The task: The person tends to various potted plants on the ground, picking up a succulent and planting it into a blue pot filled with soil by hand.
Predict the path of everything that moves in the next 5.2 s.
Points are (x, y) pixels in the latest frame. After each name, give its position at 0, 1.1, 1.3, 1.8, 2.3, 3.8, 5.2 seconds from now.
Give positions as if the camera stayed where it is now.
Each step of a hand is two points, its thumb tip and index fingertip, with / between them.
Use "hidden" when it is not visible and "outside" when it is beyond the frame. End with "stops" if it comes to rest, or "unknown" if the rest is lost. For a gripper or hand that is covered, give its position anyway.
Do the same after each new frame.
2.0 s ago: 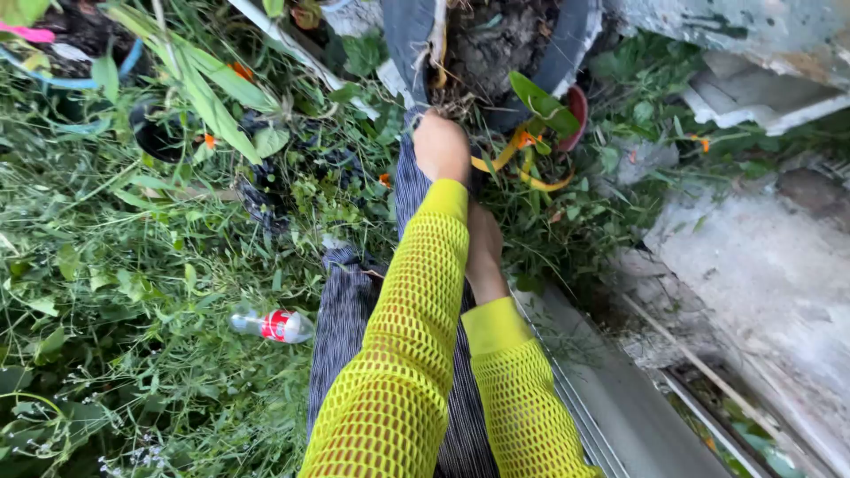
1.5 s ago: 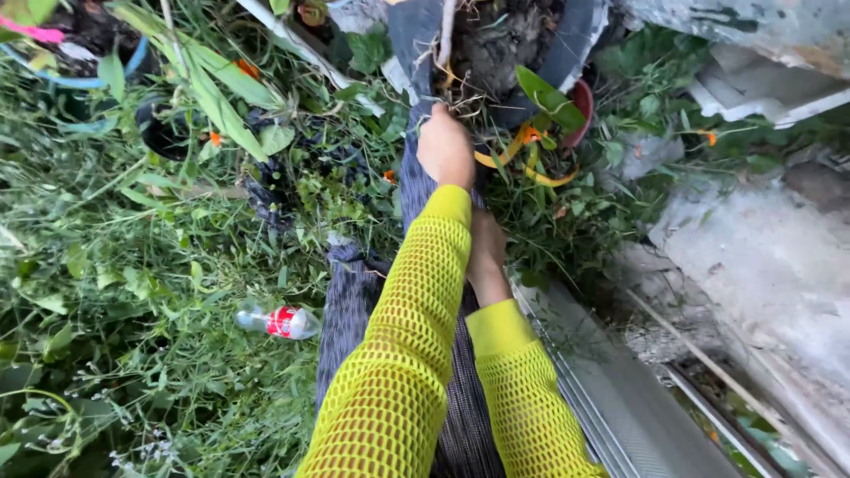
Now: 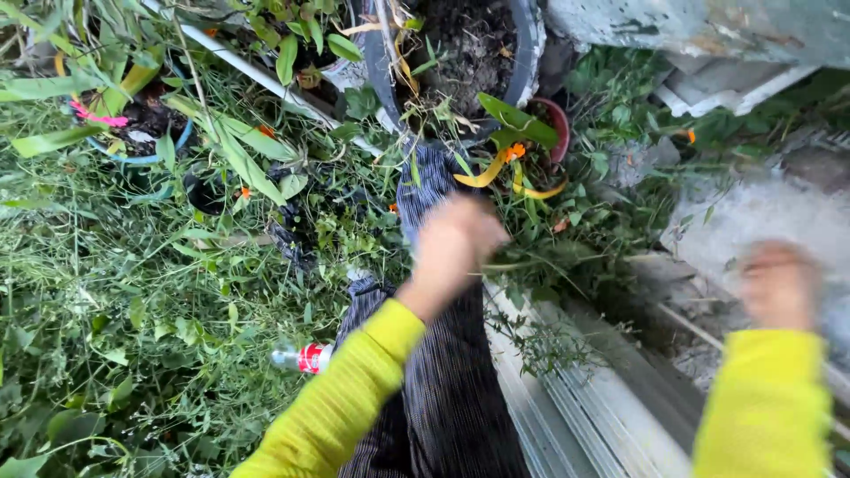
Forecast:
long-stemmed spiky succulent: hidden (524, 119) (525, 140) (544, 121) (539, 97) (499, 5) outside
left hand: (494, 236)/(487, 238) (481, 162)/(471, 115) (466, 181)/(471, 122) (373, 206)/(373, 208) (422, 113)/(366, 82) (425, 54)/(416, 52) outside
right hand: (765, 263)/(764, 265) (505, 137)/(503, 112) (502, 154)/(502, 137) (509, 136)/(509, 130) (507, 126)/(509, 116) (466, 82)/(463, 65) (342, 336)/(356, 294)

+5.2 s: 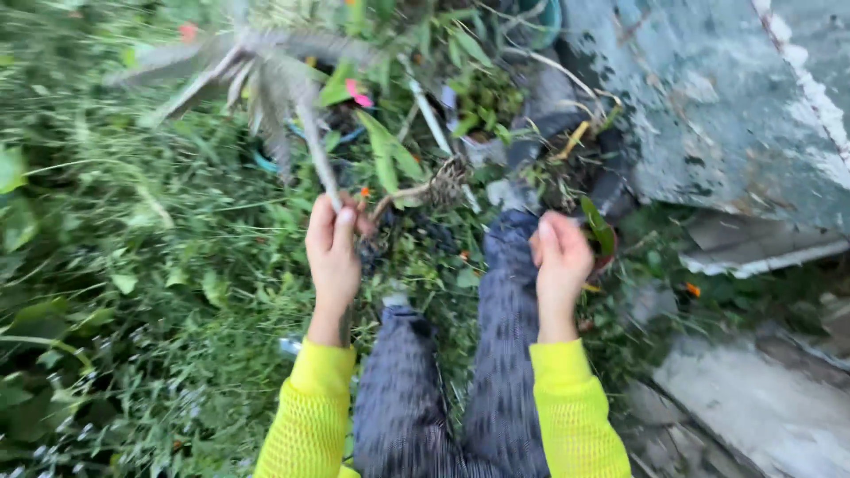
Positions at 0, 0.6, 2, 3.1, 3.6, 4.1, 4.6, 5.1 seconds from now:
long-stemmed spiky succulent: (272, 80) (92, 301) (349, 170) (314, 279) (162, 340) (144, 423) (123, 471) outside
left hand: (350, 208)/(356, 209) (231, 342)/(237, 339) (399, 239)/(403, 240) (330, 381)/(317, 370) outside (185, 436)/(177, 402) (165, 462)/(141, 448) outside
right hand: (538, 229)/(552, 213) (461, 208)/(499, 175) (610, 171)/(633, 150) (337, 344)/(335, 330) (281, 397)/(273, 381) (250, 468)/(239, 444) outside/(229, 460) (320, 374)/(305, 339)

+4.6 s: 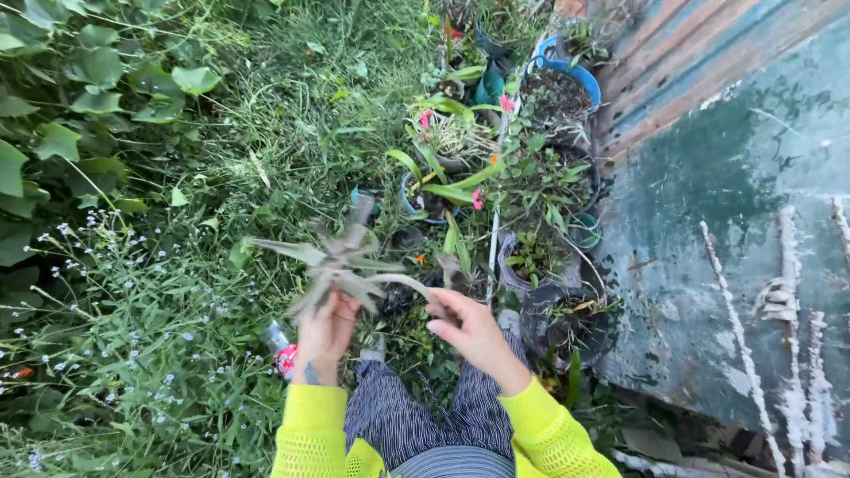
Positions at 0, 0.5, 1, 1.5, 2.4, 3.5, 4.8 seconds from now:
long-stemmed spiky succulent: (343, 267) (171, 339) (110, 368) (67, 384) (233, 244) (170, 249) (195, 161)
left hand: (336, 288)/(331, 270) (173, 363)/(177, 344) (122, 398)/(115, 387) (89, 410)/(89, 402) (228, 274)/(234, 274) (185, 279)/(186, 276) (190, 176)/(186, 174)
right hand: (433, 323)/(430, 292) (478, 291)/(480, 269) (451, 285)/(452, 270) (459, 278)/(463, 261) (447, 301)/(451, 288) (458, 274)/(459, 264) (347, 211)/(350, 203)

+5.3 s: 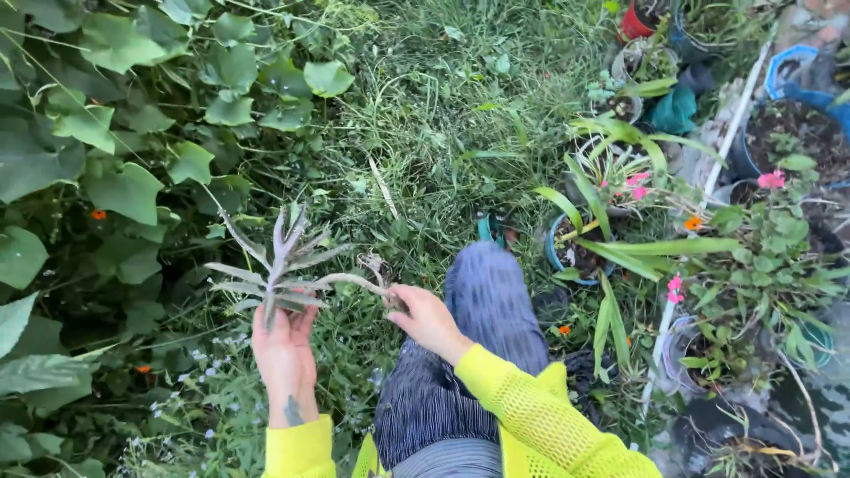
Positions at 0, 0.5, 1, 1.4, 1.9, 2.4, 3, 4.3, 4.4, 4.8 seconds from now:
long-stemmed spiky succulent: (282, 276) (282, 241) (445, 77) (536, 38) outside outside outside outside outside outside
left hand: (278, 305)/(280, 289) (290, 263)/(294, 255) (441, 105)/(445, 102) (518, 46)/(520, 50) outside outside outside outside outside (782, 17)/(778, 23)
right hand: (390, 315)/(390, 287) (406, 246)/(408, 250) (533, 132)/(535, 130) (573, 106)/(580, 105) (545, 37)/(550, 39) outside outside outside outside/(750, 5) (739, 73)/(737, 83)

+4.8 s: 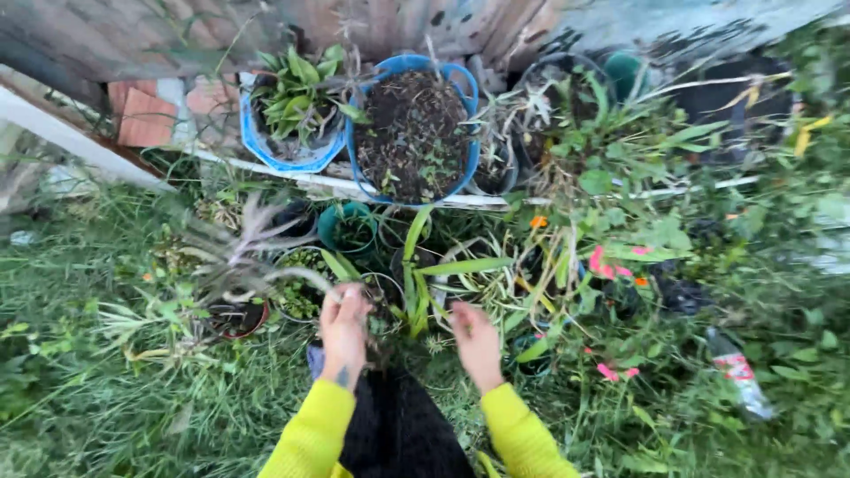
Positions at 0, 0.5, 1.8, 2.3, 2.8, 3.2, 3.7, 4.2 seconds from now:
long-stemmed spiky succulent: (250, 255) (281, 165) (282, 173) stops
left hand: (349, 292)/(355, 290) (345, 203)/(345, 197) (358, 173)/(346, 160) stops
right hand: (450, 321)/(453, 309) (415, 184)/(419, 168) (396, 135)/(395, 123) (385, 138)/(386, 114) (407, 153)/(408, 140) (388, 143)/(386, 117) (404, 130)/(407, 106) (397, 142)/(402, 118)

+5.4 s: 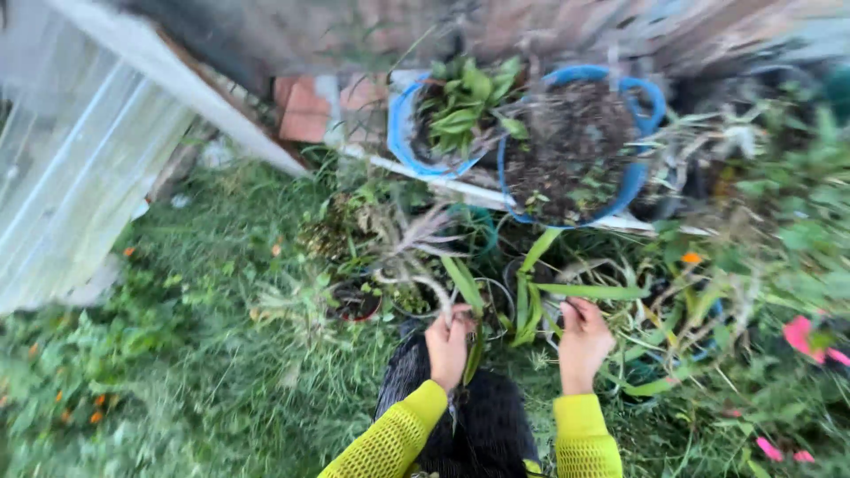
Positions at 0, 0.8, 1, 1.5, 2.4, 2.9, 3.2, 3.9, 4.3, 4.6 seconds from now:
long-stemmed spiky succulent: (409, 252) (499, 300) (518, 329) (556, 370) (570, 386) (584, 393) (576, 373) (425, 266) (414, 302) (423, 342)
left hand: (460, 318)/(468, 310) (522, 381)/(522, 382) (529, 409)/(527, 412) (545, 445)/(540, 443) (544, 449)/(543, 445) (567, 463)/(566, 459) (576, 445)/(575, 442) (482, 332)/(486, 328) (490, 342)/(494, 337) (506, 373)/(510, 363)
right hand: (566, 305)/(573, 298) outside outside outside outside outside outside (619, 422)/(624, 411) (655, 395)/(655, 377) (623, 401)/(619, 384)

